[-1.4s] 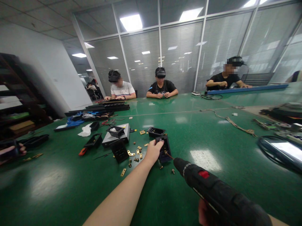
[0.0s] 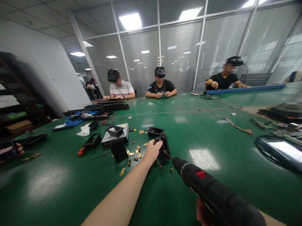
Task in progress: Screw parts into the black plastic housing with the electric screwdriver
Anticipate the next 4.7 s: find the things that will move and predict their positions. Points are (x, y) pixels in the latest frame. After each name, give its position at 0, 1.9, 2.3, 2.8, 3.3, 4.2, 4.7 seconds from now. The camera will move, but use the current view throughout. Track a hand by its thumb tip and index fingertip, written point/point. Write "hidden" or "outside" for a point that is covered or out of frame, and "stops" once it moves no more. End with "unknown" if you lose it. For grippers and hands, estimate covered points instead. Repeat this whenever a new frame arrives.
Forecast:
right hand: (207, 224)/(194, 212) (211, 204)/(199, 211) outside/(194, 206) outside/(194, 201) unknown

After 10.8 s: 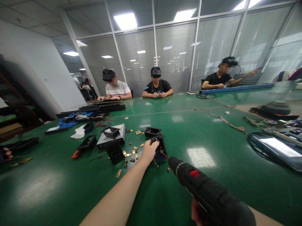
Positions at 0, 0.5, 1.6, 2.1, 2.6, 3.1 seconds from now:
right hand: (200, 203)/(193, 215) (203, 209)/(190, 210) (202, 213)/(190, 213) (204, 219)/(184, 211) outside/(186, 211) (204, 222)/(186, 212)

